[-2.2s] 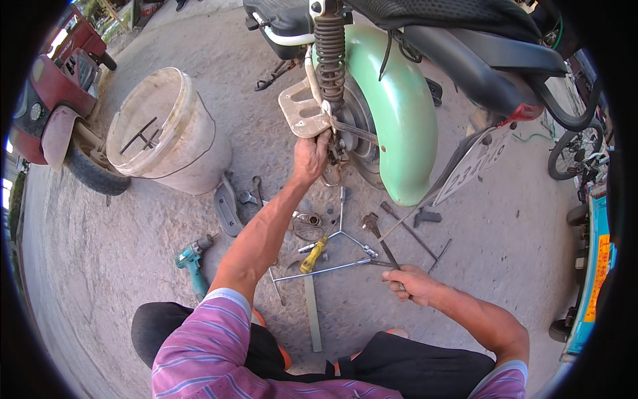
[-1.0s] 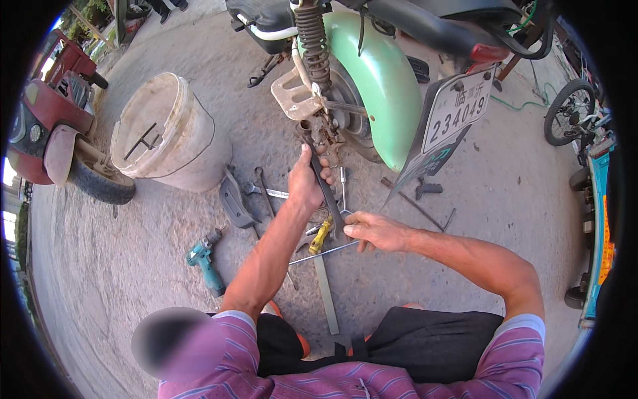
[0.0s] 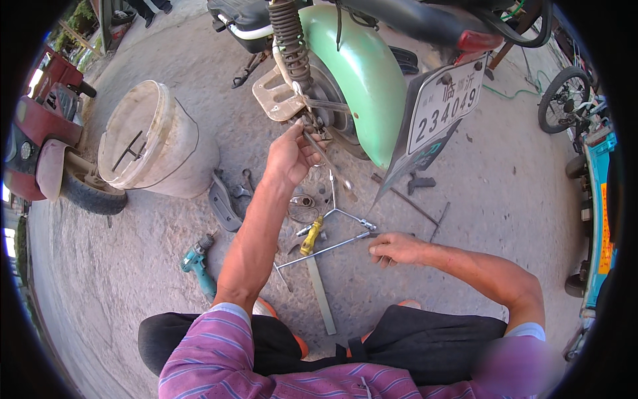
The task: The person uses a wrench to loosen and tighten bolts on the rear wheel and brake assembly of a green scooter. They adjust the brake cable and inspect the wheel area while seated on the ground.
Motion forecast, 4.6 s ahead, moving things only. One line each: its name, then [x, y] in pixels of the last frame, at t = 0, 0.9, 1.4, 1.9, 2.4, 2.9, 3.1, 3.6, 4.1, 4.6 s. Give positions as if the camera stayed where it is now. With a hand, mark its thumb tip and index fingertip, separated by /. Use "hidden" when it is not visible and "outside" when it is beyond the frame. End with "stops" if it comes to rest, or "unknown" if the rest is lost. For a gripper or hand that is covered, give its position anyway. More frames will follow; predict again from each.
long dark metal combination wrench: [325, 160] [308, 163] [306, 162] [318, 165] [305, 162] [313, 149] [320, 160] [307, 162] [318, 160] [309, 163]
left hand: [298, 123]/[311, 129] [303, 142]/[305, 146] [305, 142]/[301, 144] [303, 141]/[312, 146] [301, 142]/[296, 145] [298, 125]/[308, 132] [301, 134]/[311, 138] [304, 142]/[300, 145] [300, 134]/[309, 140] [306, 144]/[302, 146]

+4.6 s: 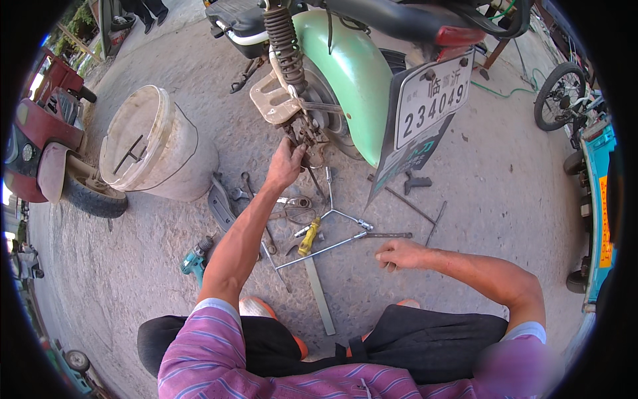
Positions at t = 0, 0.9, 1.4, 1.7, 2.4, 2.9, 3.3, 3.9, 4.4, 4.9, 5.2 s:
long dark metal combination wrench: [306, 165] [318, 167] [308, 164] [313, 156] [304, 163] [317, 166] [318, 166] [307, 164] [317, 154] [310, 166] [307, 163]
left hand: [302, 147]/[299, 149] [306, 142]/[310, 147] [305, 145]/[300, 145] [295, 131]/[304, 136] [303, 146]/[302, 145] [307, 141]/[313, 146] [304, 140]/[313, 145] [305, 148]/[307, 148] [297, 124]/[305, 130] [307, 150]/[313, 153] [307, 148]/[309, 152]
right hand: [378, 258]/[377, 259] [377, 257]/[379, 261] [380, 258]/[380, 259] [376, 257]/[377, 259] [379, 256]/[379, 259] [377, 254]/[378, 258] [375, 254]/[377, 260] [317, 193]/[335, 174] [312, 171]/[326, 184] [317, 198]/[321, 202] [311, 184]/[318, 187]

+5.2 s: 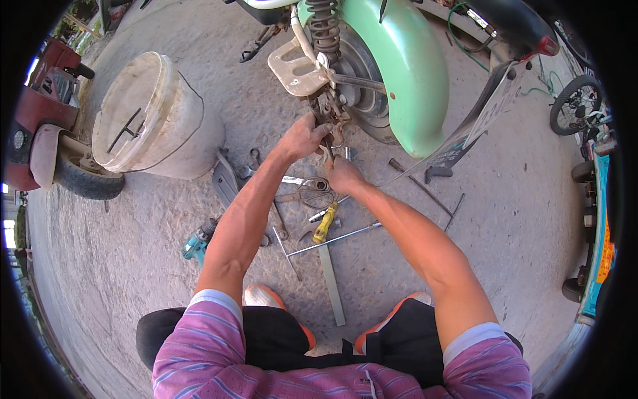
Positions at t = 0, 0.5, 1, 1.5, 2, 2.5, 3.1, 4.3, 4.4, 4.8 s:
long dark metal combination wrench: [325, 142] [343, 144] [329, 145] [332, 146] [337, 144] [338, 154] [335, 145] [344, 144] [352, 141] [335, 155]
left hand: [328, 126]/[329, 131] [323, 104]/[336, 114] [330, 130]/[330, 132] [332, 130]/[334, 136] [332, 120]/[336, 131] [326, 118]/[334, 126] [331, 123]/[337, 131] [331, 112]/[339, 120] [326, 103]/[336, 111] [328, 126]/[336, 134]
right hand: [327, 165]/[333, 168] [336, 160]/[336, 172] [334, 173]/[338, 173] [339, 178]/[342, 178] [334, 178]/[335, 184] [344, 187]/[337, 187] [334, 185]/[343, 188] [341, 181]/[350, 190] [353, 171]/[360, 184] [344, 195]/[343, 186]

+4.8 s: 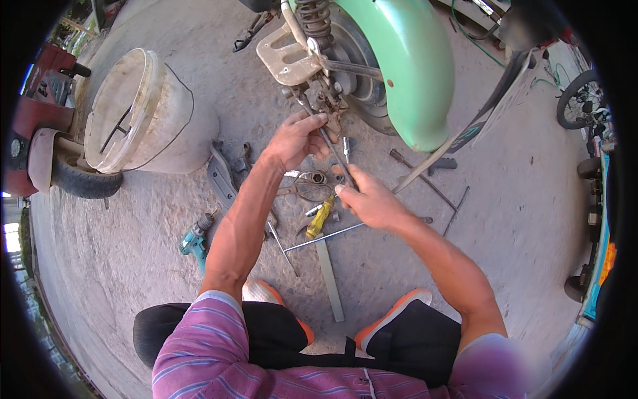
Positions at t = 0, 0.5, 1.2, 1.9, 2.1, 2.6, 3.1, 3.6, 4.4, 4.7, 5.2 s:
long dark metal combination wrench: [331, 147] [325, 134] [329, 143] [331, 141] [338, 139] [329, 143] [324, 135] [338, 138] [322, 133] [326, 137] [322, 158]
left hand: [323, 116]/[332, 124] [329, 117]/[331, 121] [326, 119]/[334, 127] [327, 111]/[332, 121] [321, 99]/[333, 108] [328, 122]/[333, 130] [329, 119]/[326, 125] [317, 99]/[327, 107] [326, 120]/[326, 127] [332, 117]/[334, 124] [316, 109]/[331, 110]
right hand: [340, 189]/[341, 179] [325, 165]/[332, 166] [337, 185]/[337, 181] [329, 182]/[342, 184] [337, 176]/[352, 192] [337, 178]/[337, 176] [325, 163]/[331, 163] [337, 166]/[338, 174] [328, 159]/[332, 159] [329, 163]/[337, 164] [319, 185]/[341, 167]

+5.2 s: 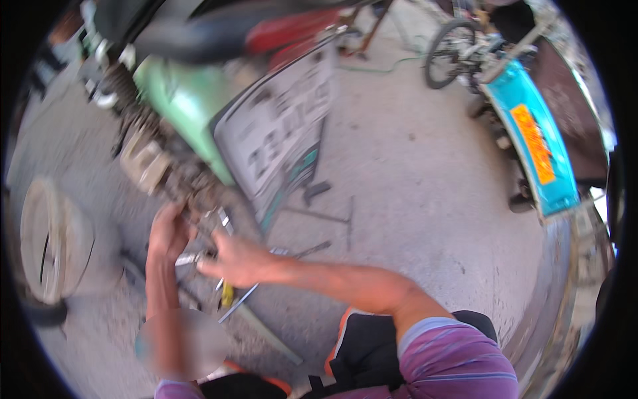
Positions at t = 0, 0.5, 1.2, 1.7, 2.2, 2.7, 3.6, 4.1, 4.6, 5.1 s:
long dark metal combination wrench: [199, 237] [201, 217] [197, 220] [207, 213] [190, 205] [206, 216] [203, 224] [198, 211] [201, 225] [202, 221]
left hand: [180, 198]/[193, 193] [193, 199]/[196, 201] [173, 187]/[181, 199] [200, 199]/[201, 210] [175, 179]/[185, 197] [200, 205]/[203, 214] [189, 198]/[195, 208] [195, 200]/[196, 210] [179, 189]/[190, 200] [187, 200]/[195, 206]
right hand: [204, 261]/[220, 238] [212, 231]/[215, 229] [192, 252]/[207, 260] [221, 242]/[227, 238] [194, 230]/[209, 244] [223, 247]/[226, 243] [216, 253]/[218, 252] [214, 241]/[221, 228] [197, 248]/[204, 257] [215, 251]/[225, 244]

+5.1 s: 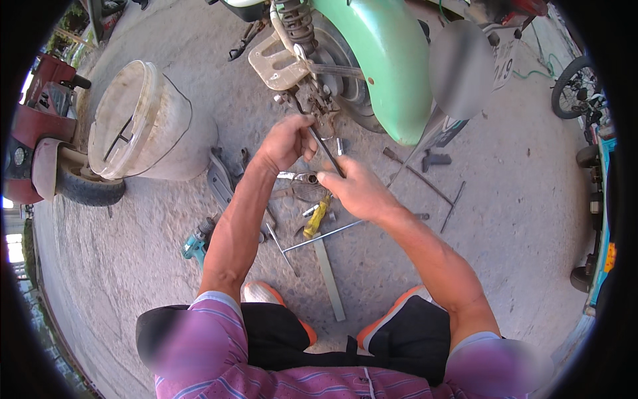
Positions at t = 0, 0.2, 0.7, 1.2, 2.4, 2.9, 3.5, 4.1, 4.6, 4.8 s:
long dark metal combination wrench: [320, 143] [317, 142] [314, 133] [321, 139] [315, 137] [322, 145] [322, 149] [318, 137] [313, 126] [309, 156]
left hand: [311, 117]/[316, 126] [307, 114]/[313, 122] [317, 122]/[315, 132] [309, 105]/[315, 121] [318, 123]/[314, 136] [312, 114]/[315, 127] [305, 113]/[308, 127] [322, 122]/[317, 132] [293, 95]/[309, 105] [311, 129]/[315, 138]
right hand: [325, 176]/[334, 175] [324, 177]/[328, 175] [321, 165]/[331, 157] [310, 169]/[322, 174] [322, 162]/[329, 159] [308, 168]/[318, 174] [324, 172]/[309, 164] [323, 165]/[332, 159] [315, 112]/[317, 135] [307, 173]/[309, 182]

